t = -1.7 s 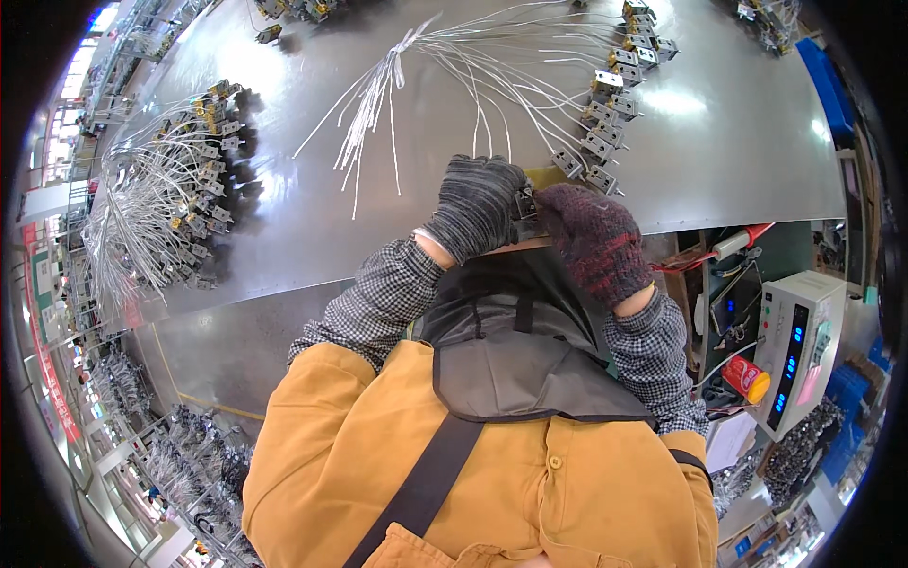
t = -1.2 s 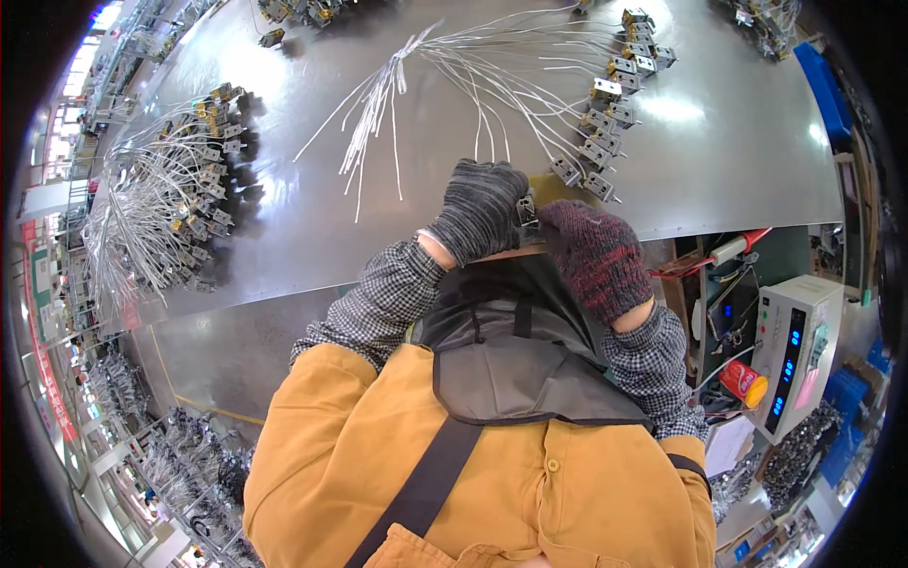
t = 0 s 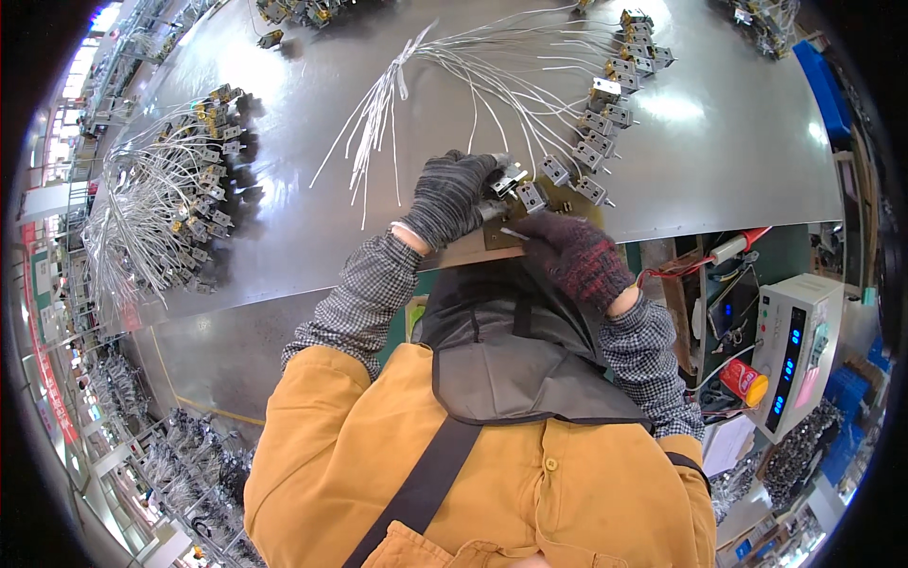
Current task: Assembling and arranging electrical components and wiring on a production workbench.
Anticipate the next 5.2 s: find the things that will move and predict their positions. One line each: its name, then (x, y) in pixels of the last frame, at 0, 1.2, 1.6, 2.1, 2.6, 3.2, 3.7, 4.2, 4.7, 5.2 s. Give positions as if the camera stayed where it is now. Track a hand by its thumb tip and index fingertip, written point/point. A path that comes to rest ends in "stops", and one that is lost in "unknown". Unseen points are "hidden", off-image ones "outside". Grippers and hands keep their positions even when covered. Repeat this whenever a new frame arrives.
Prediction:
tied bundle of thermostats with silver leads: (504, 97) (512, 98) (515, 98) (514, 97) (503, 98) (511, 84) (512, 85) (514, 82) (512, 79) (469, 67)
yellow-handled screwdriver: (531, 240) hidden hidden hidden hidden (556, 196) hidden hidden hidden (608, 188)
left hand: (500, 210)/(505, 160) (527, 227)/(520, 190) (529, 227)/(520, 191) (523, 223)/(518, 184) (480, 261)/(479, 211) (499, 212)/(495, 184) (519, 224)/(516, 188) (522, 222)/(520, 187) (528, 227)/(520, 184) (360, 59)/(342, 56)
right hand: (526, 244)/(518, 227) (553, 227)/(548, 209) (556, 219)/(553, 209) (555, 223)/(549, 205) (551, 222)/(549, 205) (554, 201)/(551, 182) (547, 223)/(542, 205) (554, 223)/(548, 209) (553, 223)/(549, 207) (609, 198)/(607, 185)

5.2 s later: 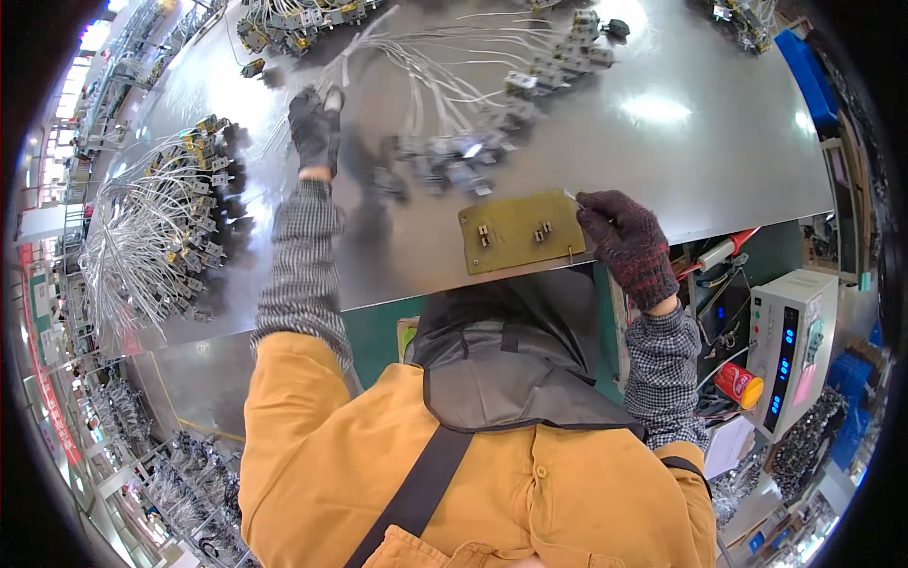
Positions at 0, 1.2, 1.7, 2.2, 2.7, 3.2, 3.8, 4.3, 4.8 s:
tied bundle of thermostats with silver leads: (443, 88) (445, 92) (461, 96) (460, 107) (469, 123) (464, 123) (465, 124) stops
yellow-handled screwdriver: (585, 206) (687, 113) stops
dark knob tool with metal socket: hidden (581, 70) (606, 162) (594, 245) (576, 261) (547, 274) (555, 270) (572, 266) (574, 254)
left hand: (334, 88)/(317, 86) (534, 235)/(544, 167) (611, 206)/(565, 113) (536, 227)/(539, 158) (549, 261)/(542, 204) (525, 249)/(511, 211) (541, 253)/(521, 210) (551, 250)/(536, 204) (515, 288)/(531, 233)
right hand: (587, 214)/(585, 200) (587, 69)/(582, 58) (614, 170)/(617, 153) (613, 238)/(601, 224) (574, 264)/(570, 244) (561, 259)/(533, 253) (554, 267)/(559, 250) (592, 258)/(559, 263) (571, 270)/(568, 242)

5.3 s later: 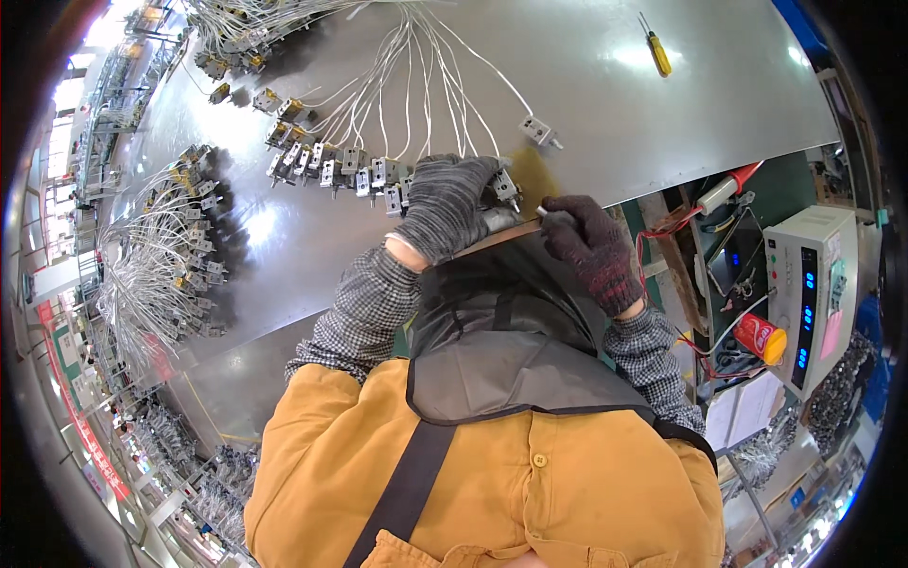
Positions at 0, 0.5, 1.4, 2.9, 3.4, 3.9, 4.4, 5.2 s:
dark knob tool with metal socket: (556, 222) (533, 227) (542, 228) (539, 228) (542, 225) (571, 199) (528, 225) (539, 233)
right hand: (556, 225)/(550, 210) (526, 231)/(530, 209) (535, 225)/(546, 208) (534, 231)/(540, 213) (543, 236)/(550, 208) (574, 201)/(560, 191) (521, 231)/(526, 208) (531, 231)/(538, 220)

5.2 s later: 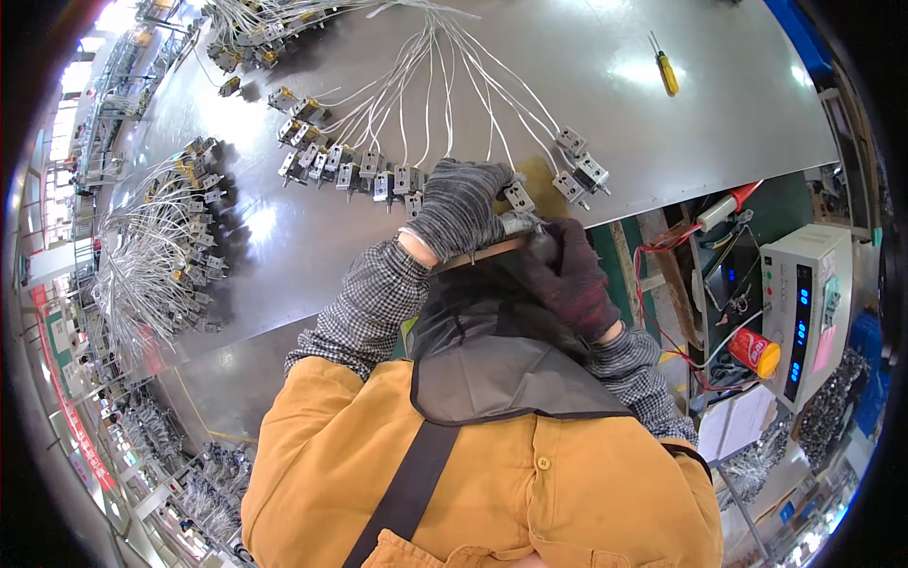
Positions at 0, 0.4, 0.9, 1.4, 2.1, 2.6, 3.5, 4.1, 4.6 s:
dark knob tool with metal socket: (543, 244) (563, 238) (560, 214) (540, 237) (545, 244) (523, 250) (565, 232) (542, 240) (544, 244)
left hand: (521, 219)/(507, 183) (502, 239)/(507, 170) (511, 223)/(506, 181) (522, 222)/(511, 180) (525, 221)/(512, 177) (458, 204)/(457, 155) (523, 228)/(516, 182) (516, 219)/(514, 180) (524, 219)/(514, 181)
right hand: (536, 242)/(542, 232) (566, 235)/(545, 229) (563, 213)/(554, 201) (522, 263)/(529, 240) (539, 250)/(547, 229) (527, 253)/(513, 239) (563, 229)/(559, 212) (543, 256)/(529, 239) (546, 248)/(540, 245)

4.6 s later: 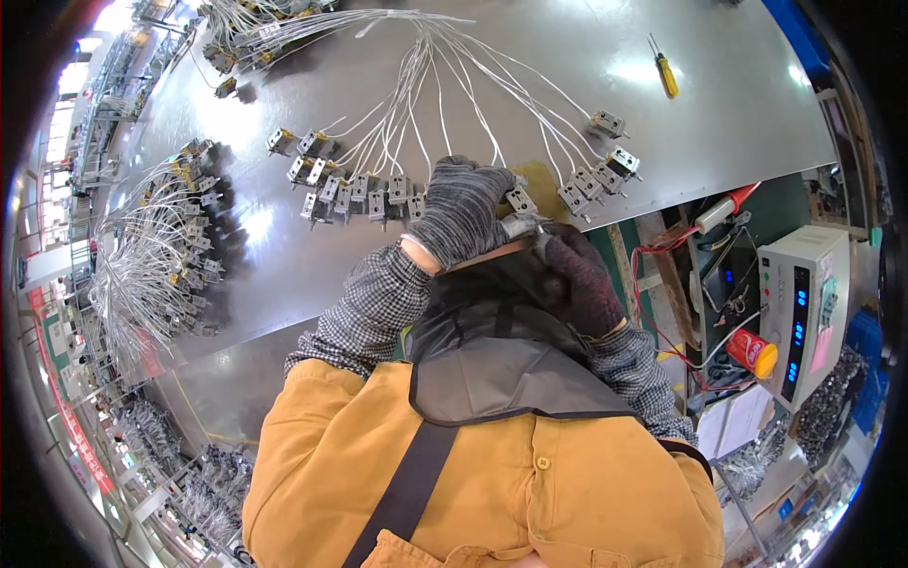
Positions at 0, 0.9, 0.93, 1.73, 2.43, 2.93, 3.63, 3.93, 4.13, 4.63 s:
tied bundle of thermostats with silver leads: (437, 111) (428, 106) (430, 107) (433, 91) stops
dark knob tool with metal socket: (545, 246) (528, 239) (532, 235) (574, 177) stops
left hand: (525, 221)/(515, 182) (484, 223)/(485, 185) (485, 224)/(487, 185) (494, 232)/(501, 191) (502, 235)/(511, 190) (500, 232)/(503, 189) (490, 219)/(498, 180) stops
right hand: (546, 250)/(540, 246) (533, 235)/(511, 230) (540, 230)/(518, 225) (573, 177)/(581, 162) (574, 182)/(581, 164) (572, 177)/(579, 161) stops

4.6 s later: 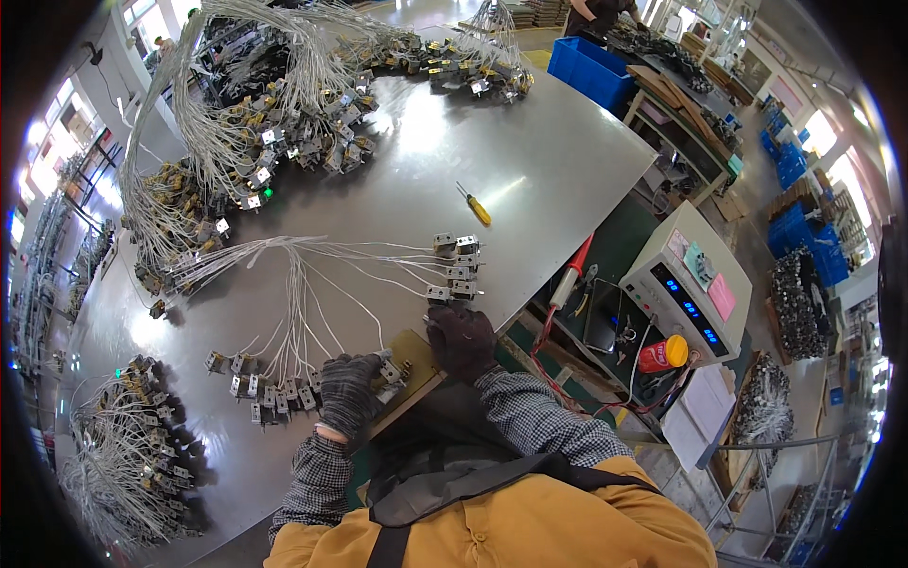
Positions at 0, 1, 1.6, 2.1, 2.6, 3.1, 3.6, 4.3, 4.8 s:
tied bundle of thermostats with silver leads: (312, 302) (311, 303) (309, 303) (309, 301) (317, 329) (314, 331) (319, 333) (333, 345) (336, 350)
left hand: (394, 386)/(383, 358) (393, 385)/(387, 354) (395, 386)/(389, 358) (408, 397)/(392, 365) (410, 420)/(401, 400) (418, 416)/(410, 394) (424, 414)/(419, 395) (426, 417)/(420, 399) (430, 423)/(425, 404)
right hand: (434, 326)/(434, 314) (435, 327)/(435, 313) (435, 330)/(436, 315) (441, 341)/(437, 321) (441, 356)/(436, 332) (442, 348)/(445, 340) (433, 346)/(440, 335) (448, 353)/(448, 341) (445, 349)/(451, 341)

